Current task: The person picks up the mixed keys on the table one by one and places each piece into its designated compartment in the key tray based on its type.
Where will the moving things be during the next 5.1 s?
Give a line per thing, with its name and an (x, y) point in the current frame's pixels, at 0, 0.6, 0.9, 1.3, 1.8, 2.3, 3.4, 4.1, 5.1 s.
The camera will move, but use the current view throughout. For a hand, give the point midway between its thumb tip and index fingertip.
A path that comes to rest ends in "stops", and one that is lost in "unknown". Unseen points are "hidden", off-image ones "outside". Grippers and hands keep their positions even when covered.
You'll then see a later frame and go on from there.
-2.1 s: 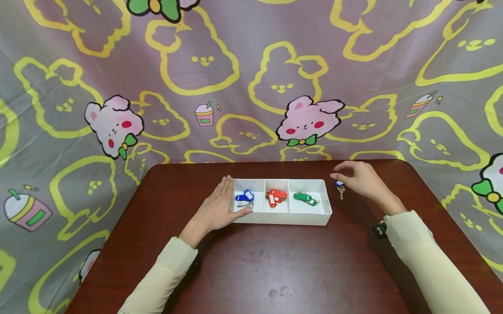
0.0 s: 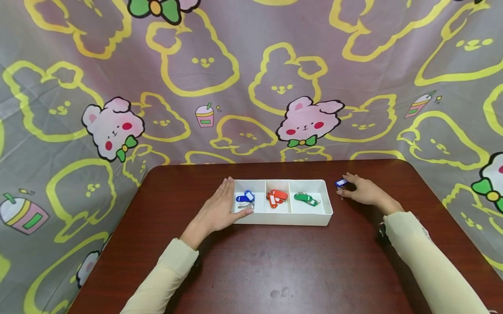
key with blue tag: (341, 184) (340, 185) (337, 186) (336, 186) (335, 187) (333, 186) (325, 173) (316, 173) (302, 175)
right hand: (340, 184) (340, 184) (339, 185) (334, 186) (334, 188) (332, 183) (328, 170) (320, 168) (303, 170)

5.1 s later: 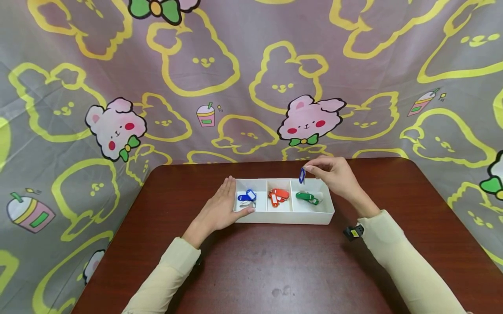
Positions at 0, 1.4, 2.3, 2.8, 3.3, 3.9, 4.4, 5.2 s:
key with blue tag: (303, 174) (275, 177) (256, 179) (247, 183) (245, 186) (243, 188) (241, 189) (244, 199)
right hand: (305, 169) (275, 172) (255, 172) (245, 176) (242, 179) (241, 182) stops

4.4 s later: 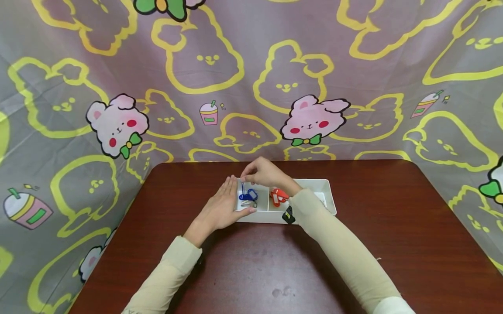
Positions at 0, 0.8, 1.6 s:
key with blue tag: (243, 188) (246, 197) (246, 197)

